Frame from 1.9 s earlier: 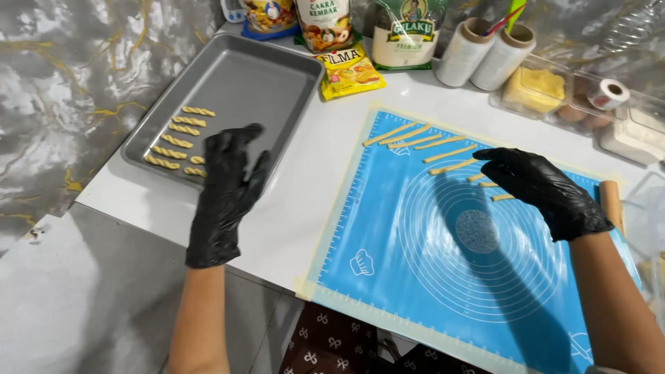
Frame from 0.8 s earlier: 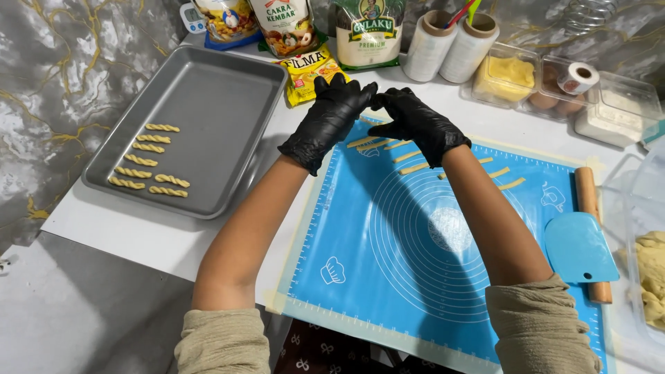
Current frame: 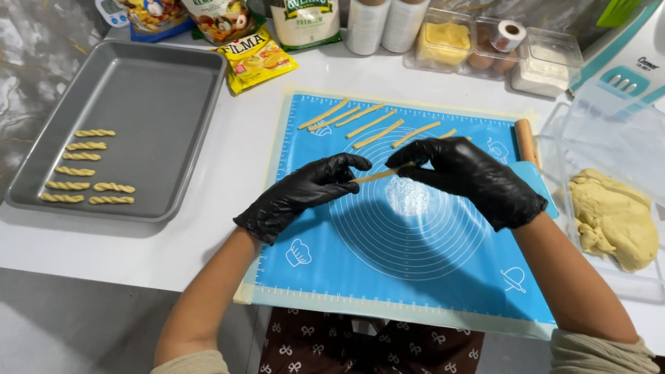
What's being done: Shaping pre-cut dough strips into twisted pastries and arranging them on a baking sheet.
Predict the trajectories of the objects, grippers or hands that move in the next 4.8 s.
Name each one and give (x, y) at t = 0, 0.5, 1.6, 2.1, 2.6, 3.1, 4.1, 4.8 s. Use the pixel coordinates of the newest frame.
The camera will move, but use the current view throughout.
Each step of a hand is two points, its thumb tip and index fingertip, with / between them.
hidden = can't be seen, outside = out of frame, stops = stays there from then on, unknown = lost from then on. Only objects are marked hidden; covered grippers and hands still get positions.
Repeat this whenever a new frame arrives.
pale yellow dough strip: (376, 176) (391, 212) (410, 216) (396, 192) (392, 198) (395, 197) hidden (395, 192)
left hand: (360, 183)/(376, 164) (363, 211)/(370, 209) (388, 258)/(402, 215) (393, 217)/(395, 173) (379, 225)/(392, 182) (378, 226)/(387, 178) (381, 251)/(397, 208) (369, 199)/(366, 189)
right hand: (400, 175)/(388, 166) (420, 220)/(414, 212) (416, 285)/(418, 228) (395, 224)/(396, 176) (406, 234)/(397, 194) (409, 228)/(403, 183) (409, 253)/(394, 217) (421, 201)/(421, 190)

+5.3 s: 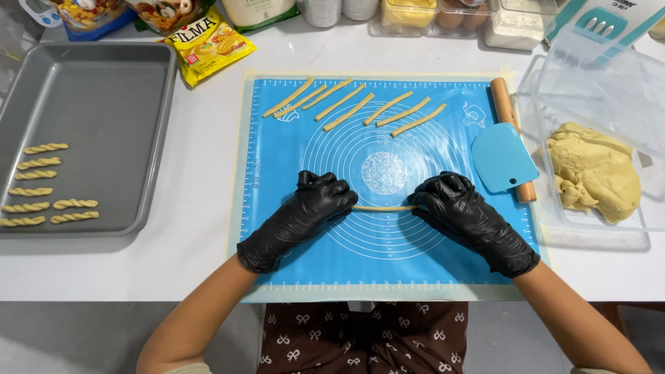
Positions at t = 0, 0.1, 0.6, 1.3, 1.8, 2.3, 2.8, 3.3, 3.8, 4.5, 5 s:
left hand: (334, 200)/(345, 201) (339, 210)/(348, 204) (378, 252)/(374, 196) (376, 241)/(373, 190) (375, 239)/(371, 189) (377, 249)/(373, 196) (376, 246)/(368, 195) (370, 277)/(372, 223) (368, 275)/(371, 224) (356, 271)/(363, 230) (370, 281)/(386, 244)
right hand: (410, 208)/(413, 200) (417, 213)/(413, 206) (401, 274)/(406, 219) (393, 270)/(400, 215) (395, 269)/(402, 214) (396, 251)/(395, 205) (399, 253)/(400, 207) (396, 230)/(389, 192) (390, 224)/(385, 179) (402, 216)/(388, 180) (392, 207)/(375, 173)

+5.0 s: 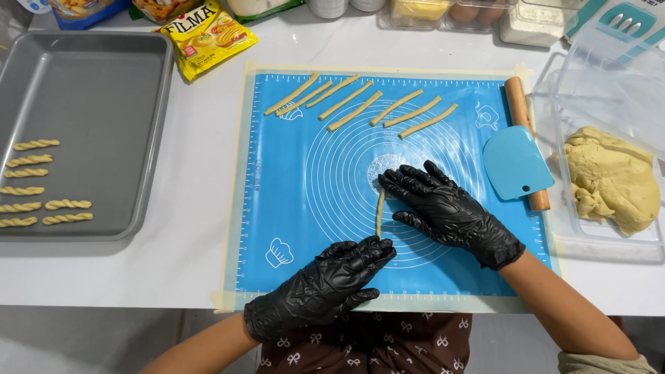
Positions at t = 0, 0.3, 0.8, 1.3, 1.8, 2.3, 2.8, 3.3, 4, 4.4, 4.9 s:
pale yellow dough strip: (379, 212) (381, 208) (378, 194) (375, 197) (375, 199) (370, 183) (393, 153) (396, 155) (408, 138) (415, 137) (407, 136)
left hand: (375, 293)/(393, 256) (384, 284)/(403, 252) (383, 276)/(394, 230) (397, 287)/(397, 229) (395, 266)/(395, 236) (409, 231)/(408, 229) (385, 131)/(390, 122) (394, 137)/(405, 124) (406, 153)/(412, 111) (384, 139)/(398, 135) (394, 141)/(399, 130)
right hand: (400, 216)/(382, 180) (390, 205)/(371, 171) (393, 189)/(378, 164) (384, 192)/(368, 170) (373, 182)/(349, 164) (373, 167)/(355, 158) (409, 159)/(406, 137) (414, 151)/(392, 104) (424, 139)/(414, 98) (438, 148)/(432, 101) (440, 143)/(432, 100)

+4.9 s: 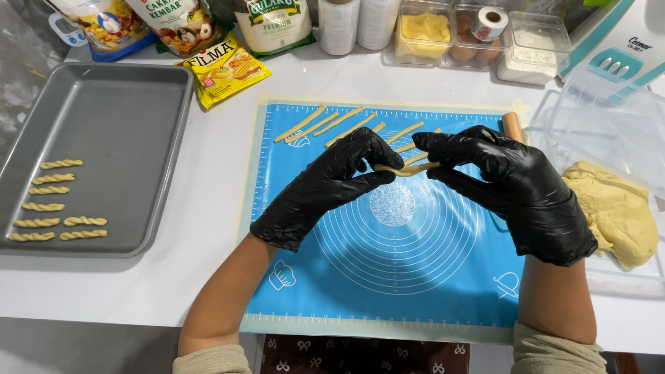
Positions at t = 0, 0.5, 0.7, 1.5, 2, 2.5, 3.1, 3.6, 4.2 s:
pale yellow dough strip: (405, 170) (407, 169) (403, 168) (403, 165) (398, 164) (386, 169) (100, 172) (67, 145) (47, 146)
left hand: (393, 174)/(398, 164) (389, 169)/(396, 158) (396, 180)/(401, 159) (383, 169)/(390, 154) (382, 170)/(383, 156) (360, 168)/(364, 156) (85, 178)/(87, 167) (65, 140)/(40, 140) (24, 135)/(26, 122)
right hand: (435, 178)/(427, 140) (431, 177)/(424, 149) (429, 178)/(420, 151) (434, 183)/(429, 158) (436, 181)/(425, 153) (415, 175)/(399, 152) (98, 173)/(70, 161) (69, 148)/(44, 130) (33, 122)/(26, 130)

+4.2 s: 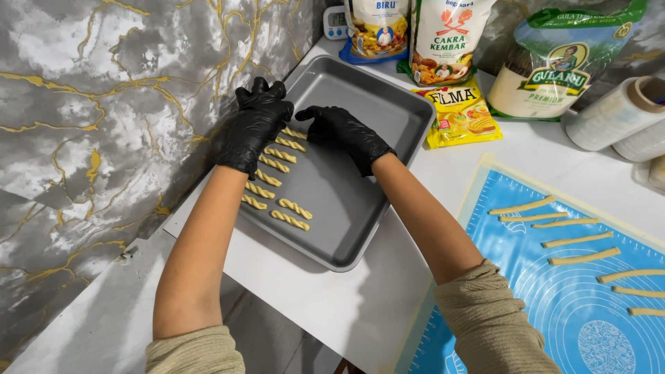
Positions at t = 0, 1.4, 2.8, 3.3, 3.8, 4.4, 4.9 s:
pale yellow dough strip: (294, 133) (304, 142) stops
pale yellow dough strip: (523, 207) (531, 207) outside outside (617, 367) hidden hidden
left hand: (282, 116)/(285, 104) (499, 216)/(500, 202) (568, 357)/(573, 356) outside outside/(650, 346) outside outside/(652, 371)
right hand: (312, 119)/(296, 119) (581, 204)/(569, 195) outside outside outside/(633, 347) outside outside/(624, 353)

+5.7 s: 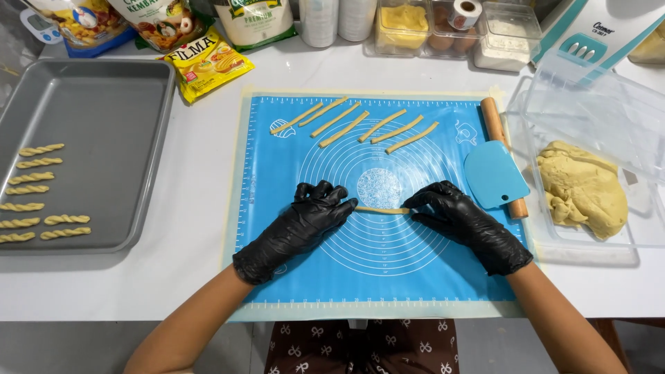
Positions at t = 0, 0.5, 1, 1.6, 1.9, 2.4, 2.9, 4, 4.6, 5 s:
pale yellow dough strip: (382, 210) (369, 193) (371, 193) (374, 192) (373, 202) (370, 218) (365, 192) (373, 205) (375, 199) (379, 220)
left hand: (337, 217)/(358, 203) (373, 223)/(370, 171) (373, 225)/(370, 170) (373, 216)/(373, 166) (365, 274)/(373, 221) (359, 271)/(365, 217) (368, 224)/(366, 165) (340, 205)/(344, 202) (378, 235)/(377, 181) (358, 273)/(365, 224)
right hand: (411, 215)/(404, 203) (367, 231)/(368, 174) (374, 226)/(369, 175) (383, 216)/(373, 175) (387, 266)/(371, 225) (395, 257)/(378, 219) (381, 216)/(366, 182) (398, 212)/(403, 203) (378, 240)/(378, 184) (396, 288)/(389, 226)

